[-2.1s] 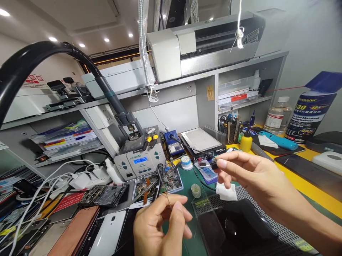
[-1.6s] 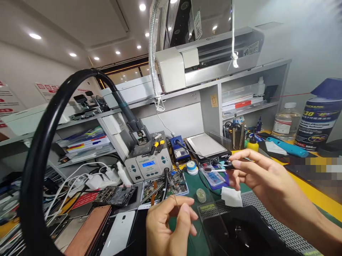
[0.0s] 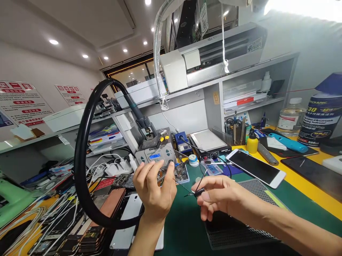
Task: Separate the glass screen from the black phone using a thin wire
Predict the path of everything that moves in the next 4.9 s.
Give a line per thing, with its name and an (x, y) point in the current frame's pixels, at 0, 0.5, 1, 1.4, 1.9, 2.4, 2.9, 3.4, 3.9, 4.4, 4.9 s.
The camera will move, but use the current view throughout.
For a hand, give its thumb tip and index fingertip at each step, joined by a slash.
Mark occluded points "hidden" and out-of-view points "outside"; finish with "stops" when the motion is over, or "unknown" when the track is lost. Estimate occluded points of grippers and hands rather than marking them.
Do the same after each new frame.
clear glass screen panel: (183, 176) (190, 174) (178, 174) (179, 178) (165, 163) (165, 167) (163, 172) (164, 173) (164, 172) (166, 174) (173, 182)
small black brush applicator: (198, 193) (204, 185) (202, 191) (200, 191) (209, 165) (203, 164) (197, 169) (198, 171) (199, 167) (200, 168) (197, 166)
left hand: (168, 170)/(174, 166) (174, 173)/(181, 168) (172, 182)/(178, 182) (172, 180)/(176, 185) (158, 166)/(160, 168) (160, 170)/(162, 173) (163, 171)/(164, 174) (163, 172)/(166, 177) (163, 172)/(165, 175) (164, 172)/(165, 175) (174, 177)/(176, 181)
right hand: (201, 196)/(195, 192) (200, 181)/(203, 192) (204, 188)/(208, 199) (204, 184)/(203, 196) (206, 166)/(204, 162) (200, 167)/(200, 163) (197, 173)/(195, 170) (197, 175)/(195, 173) (197, 170)/(197, 167) (198, 170)/(198, 167) (197, 168)/(199, 160)

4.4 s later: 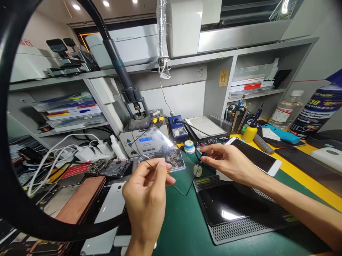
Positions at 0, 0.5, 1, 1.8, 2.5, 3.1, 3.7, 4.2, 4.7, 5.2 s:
clear glass screen panel: (167, 161) (176, 172) (181, 175) (182, 175) (181, 176) (181, 175) (184, 175) (186, 175) (185, 175) (175, 169)
small black brush applicator: (203, 155) (212, 152) (205, 163) (205, 163) (222, 152) (222, 155) (221, 160) (214, 162) (215, 164) (217, 153)
left hand: (165, 159)/(165, 163) (179, 166)/(180, 171) (186, 168)/(185, 172) (187, 169)/(185, 174) (185, 168)/(184, 175) (183, 168)/(181, 174) (181, 168)/(177, 173) (184, 169)/(181, 174) (183, 169)/(180, 175) (176, 165)/(172, 171)
right hand: (201, 157)/(199, 154) (214, 155)/(213, 145) (206, 170)/(207, 157) (206, 171)/(205, 158) (222, 145)/(225, 151) (220, 154)/(221, 155) (219, 163)/(223, 161) (214, 170)/(216, 164) (212, 168)/(216, 166) (215, 158)/(215, 153)

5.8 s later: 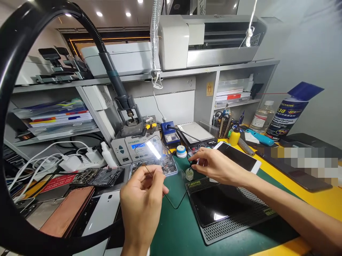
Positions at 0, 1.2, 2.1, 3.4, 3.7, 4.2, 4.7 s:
clear glass screen panel: (160, 169) (162, 170) (167, 172) (182, 183) stops
small black brush applicator: (193, 161) (191, 160) (203, 144) (194, 159) (200, 156) stops
left hand: (162, 169)/(162, 173) (163, 168)/(161, 172) (169, 167)/(168, 175) (181, 174)/(181, 181) stops
right hand: (194, 165)/(188, 162) (190, 163)/(190, 164) (201, 144)/(197, 143) (194, 163)/(194, 157) (200, 157)/(200, 153) (201, 155)/(202, 153) (201, 154)/(201, 152)

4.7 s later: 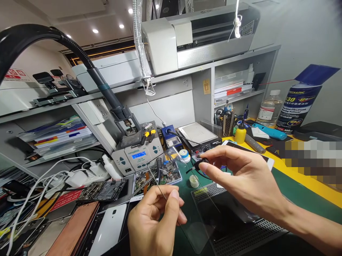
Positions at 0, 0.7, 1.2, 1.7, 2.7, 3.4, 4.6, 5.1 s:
clear glass screen panel: (181, 201) (180, 200) (176, 196) (174, 197) (175, 197) (176, 200) stops
small black brush applicator: (199, 164) (206, 157) (196, 176) (192, 178) (210, 166) (208, 171) stops
left hand: (178, 187)/(180, 194) (178, 186)/(178, 193) (174, 184)/(177, 191) (174, 185)/(177, 192) (168, 184)/(172, 191) stops
right hand: (199, 163)/(200, 160) (204, 161)/(206, 155) (196, 176)/(198, 170) (192, 182)/(193, 174) (209, 166)/(212, 164) (207, 169)/(209, 167) (208, 169)/(208, 167) (207, 174)/(211, 166)

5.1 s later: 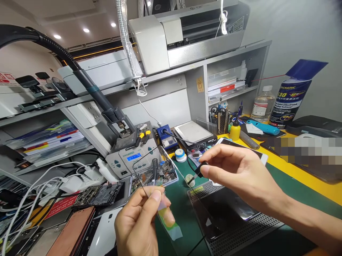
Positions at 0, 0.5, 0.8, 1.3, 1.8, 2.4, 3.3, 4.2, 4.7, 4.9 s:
right hand: (198, 174)/(203, 166) (196, 169)/(200, 163) (197, 168)/(201, 164) (196, 169)/(200, 164) (195, 167)/(200, 164) (196, 165)/(199, 163) (194, 170)/(198, 164) (196, 170)/(199, 162) (198, 167)/(199, 162) (197, 165)/(198, 162)

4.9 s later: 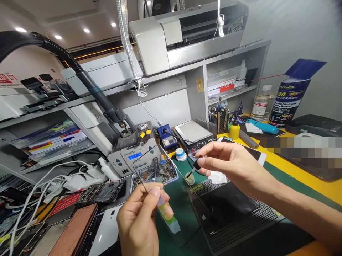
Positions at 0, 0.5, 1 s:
clear glass screen panel: (167, 197) (162, 190) (153, 186)
small black brush applicator: (197, 164) (201, 161) (200, 184)
left hand: (158, 185)/(162, 191) (154, 183)/(159, 187) (147, 178)/(152, 183)
right hand: (196, 163)/(197, 160) (201, 161)/(203, 157) (197, 190)/(204, 179)

